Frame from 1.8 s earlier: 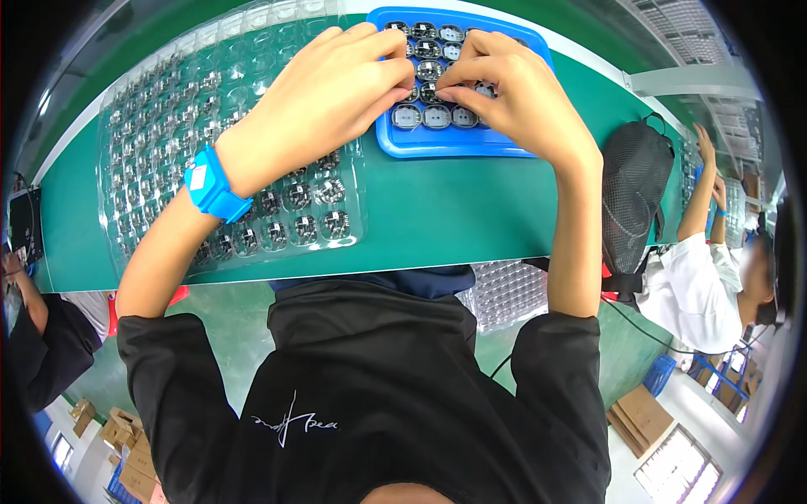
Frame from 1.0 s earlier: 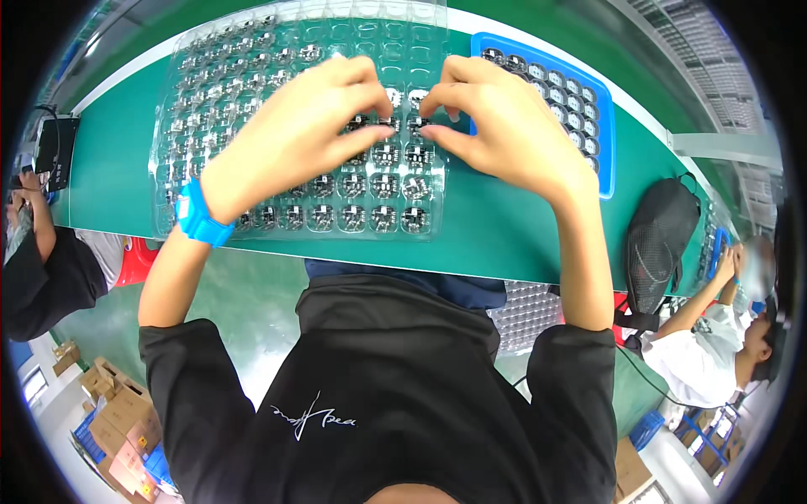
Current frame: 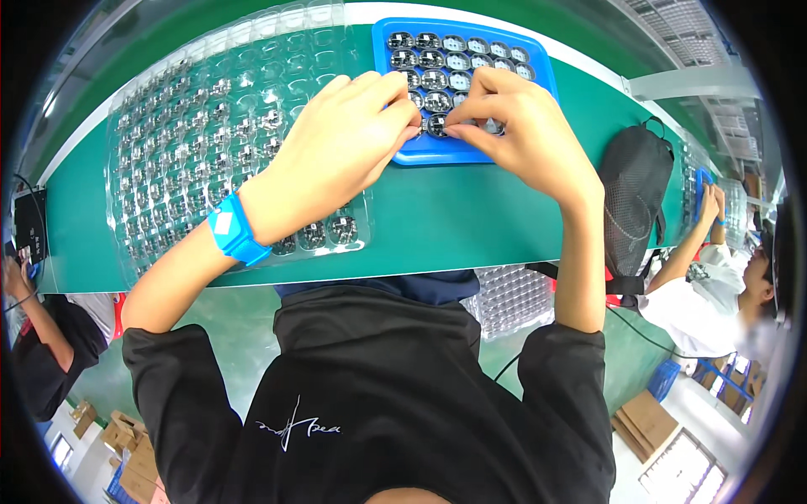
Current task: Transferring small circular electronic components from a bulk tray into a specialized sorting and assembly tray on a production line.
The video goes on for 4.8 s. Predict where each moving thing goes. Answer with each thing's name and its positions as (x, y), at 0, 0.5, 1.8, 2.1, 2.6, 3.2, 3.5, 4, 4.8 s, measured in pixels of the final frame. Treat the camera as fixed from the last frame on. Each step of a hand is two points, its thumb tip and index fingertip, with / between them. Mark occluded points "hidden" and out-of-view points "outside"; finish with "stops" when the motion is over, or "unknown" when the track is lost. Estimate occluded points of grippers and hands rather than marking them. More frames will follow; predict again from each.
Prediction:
round black circuit component: hidden hidden (246, 93) (443, 37) (455, 44) (459, 46) hidden hidden (469, 32)
round black circuit component: hidden hidden (276, 92) (486, 34) (480, 45) stops
left hand: (410, 135)/(405, 126) (387, 136)/(407, 120) (244, 99)/(238, 92) (437, 36)/(426, 27) (449, 42)/(442, 35) (458, 43)/(453, 35) (453, 38)/(453, 37) (457, 44)/(446, 38) (457, 34)/(462, 23)
right hand: (462, 132)/(459, 119) (454, 135)/(456, 122) (300, 85)/(304, 74) (490, 34)/(490, 27) (487, 45)/(486, 38) (491, 52)/(490, 43) (487, 53)/(485, 44) (493, 39)/(491, 27) (469, 50)/(468, 23)

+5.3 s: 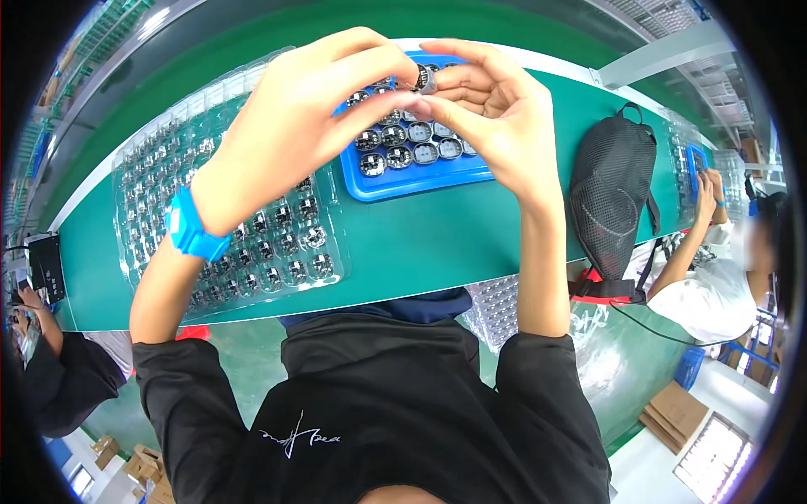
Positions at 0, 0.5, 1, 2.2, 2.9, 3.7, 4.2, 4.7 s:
round black circuit component: (424, 79) (405, 68) (410, 74) hidden (400, 78) stops
round black circuit component: hidden hidden hidden (174, 173) (262, 131) (405, 95) (412, 94) (413, 97)
round black circuit component: hidden hidden hidden (214, 148) (463, 68) (500, 132) (429, 92) (428, 94)
left hand: (395, 100)/(403, 78) (403, 75)/(405, 60) (419, 85)/(421, 66) (174, 182)/(171, 170) (185, 125)/(176, 129) (399, 91)/(391, 86) (407, 91)/(398, 84) (408, 98)/(402, 89)
right hand: (422, 105)/(424, 53) (539, 70)/(530, 53) (532, 73)/(522, 57) (224, 147)/(230, 134) (468, 79)/(471, 74) (507, 132)/(509, 126) (436, 90)/(438, 83) (438, 94)/(439, 87)

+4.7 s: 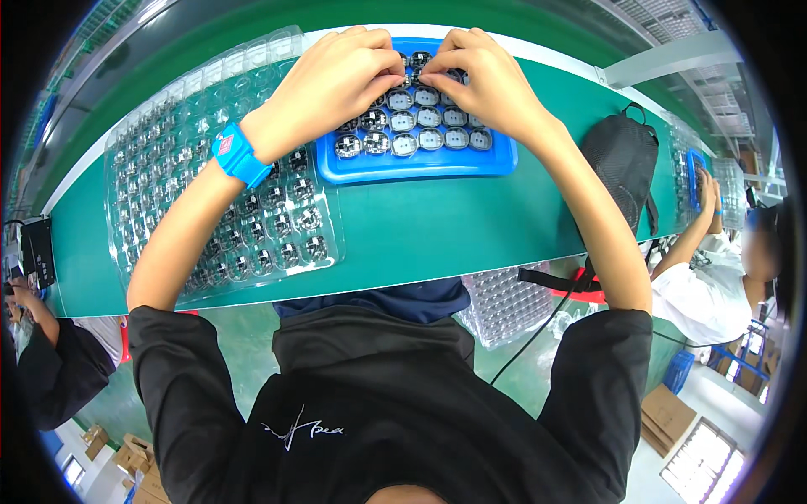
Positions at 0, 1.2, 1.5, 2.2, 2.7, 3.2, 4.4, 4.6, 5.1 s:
round black circuit component: (403, 81) hidden hidden hidden hidden hidden (386, 80) stops
round black circuit component: hidden hidden (271, 175) (398, 100) (406, 100) (407, 100) (392, 99) stops
round black circuit component: hidden hidden (306, 159) (431, 94) stops
left hand: (398, 81)/(393, 72) (296, 95)/(287, 78) (277, 180)/(270, 165) (398, 93)/(384, 85) (405, 98)/(397, 90) (404, 103)/(399, 95) (228, 148)/(231, 137) (209, 167)/(214, 158) (207, 179)/(213, 170)
right hand: (430, 79)/(432, 72) (403, 81)/(402, 68) (316, 167)/(317, 151) (446, 93)/(447, 83) (438, 93)/(440, 82) (437, 92)/(439, 81) (435, 101)/(439, 94) (440, 103)/(441, 94) (433, 99)/(438, 93)

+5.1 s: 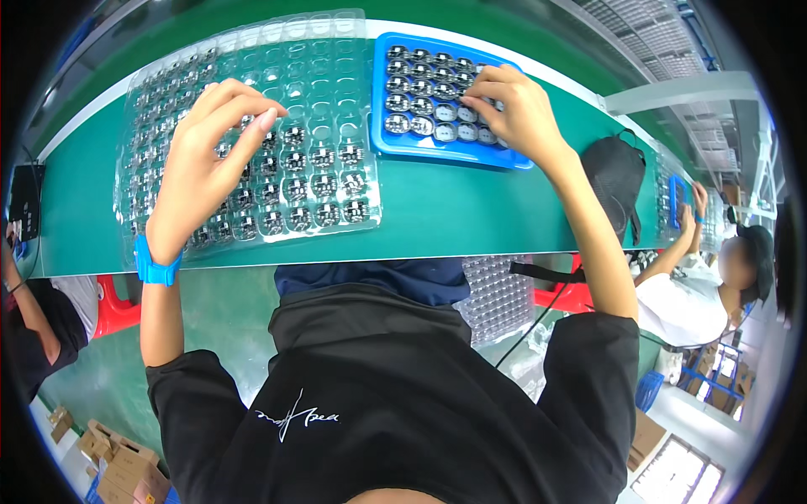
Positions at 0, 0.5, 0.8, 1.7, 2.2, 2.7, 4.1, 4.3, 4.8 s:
round black circuit component: (465, 98) (484, 88) (387, 229) (408, 259) (419, 224) (417, 222) (473, 98) stops
left hand: (271, 118)/(276, 113) (343, 128)/(356, 98) (370, 236)/(405, 206) (397, 261)/(414, 227) (415, 232)/(429, 217) (413, 227)/(426, 224) (320, 202)/(339, 184) (273, 198)/(294, 186) (263, 162)/(266, 139)
right hand: (470, 100)/(474, 96) (491, 99)/(492, 92) (422, 270)/(401, 252) (415, 280)/(415, 247) (436, 246)/(422, 208) (439, 241)/(413, 205) (478, 110)/(474, 87) (477, 112)/(473, 92) (343, 140)/(337, 124)

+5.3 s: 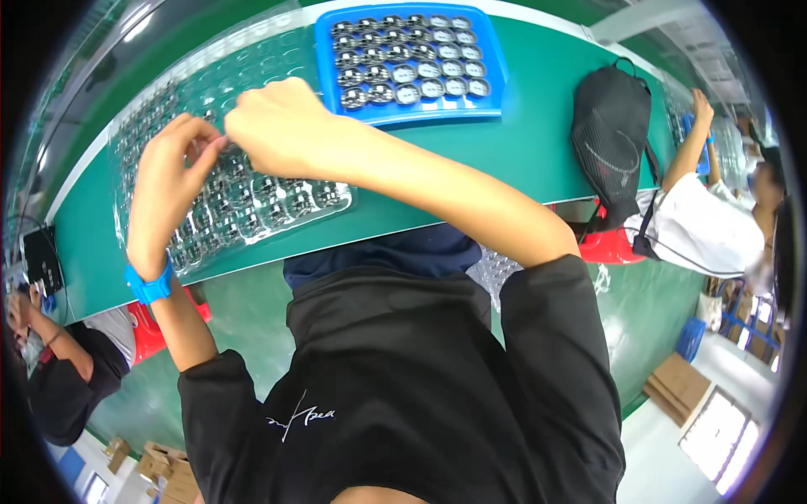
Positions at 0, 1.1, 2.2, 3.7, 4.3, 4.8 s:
round black circuit component: (223, 142) (405, 79) (414, 74) (400, 76) stops
left hand: (217, 143)/(209, 141) (398, 80)/(395, 72) (397, 86)/(395, 78) (398, 95)/(395, 83) (398, 100)/(401, 91) (400, 96)/(405, 89)
right hand: (260, 144)/(259, 136) (433, 75)/(434, 66) (432, 73)/(432, 64) (443, 91)/(443, 83) stops

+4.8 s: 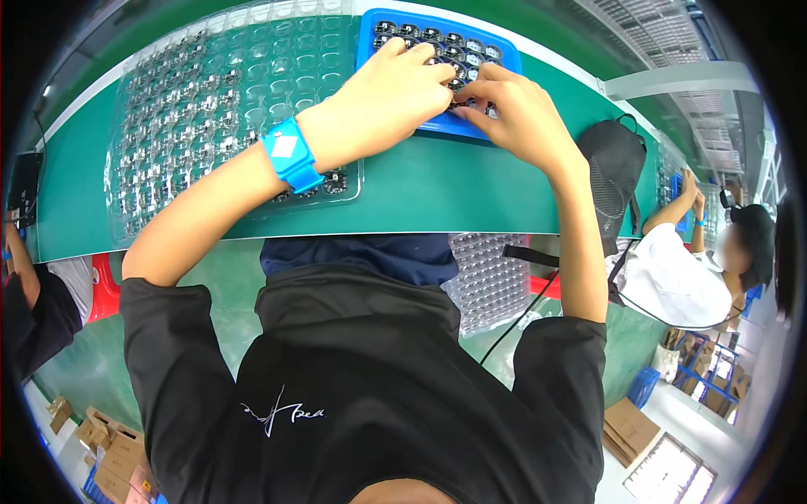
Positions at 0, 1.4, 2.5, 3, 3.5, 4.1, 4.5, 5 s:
round black circuit component: hidden (250, 143) (472, 45) hidden hidden hidden (481, 47) hidden
round black circuit component: hidden (338, 119) (485, 51) (483, 46) (486, 48) (490, 50) stops
round black circuit component: hidden hidden hidden hidden hidden (329, 101) (475, 54) (477, 60)
round black circuit component: hidden hidden hidden hidden hidden (396, 80) (497, 66) (493, 67)
left hand: (425, 102)/(431, 97) (241, 145)/(238, 136) (473, 40)/(469, 36) (467, 39)/(472, 36) (275, 124)/(272, 107) (330, 104)/(315, 94) (476, 46)/(465, 40) (476, 57)/(468, 51)
right hand: (464, 112)/(463, 99) (359, 111)/(365, 103) (497, 52)/(495, 47) (488, 54)/(486, 47) (443, 63)/(441, 45) (418, 83)/(415, 71) (508, 66)/(505, 60) (503, 70)/(501, 65)

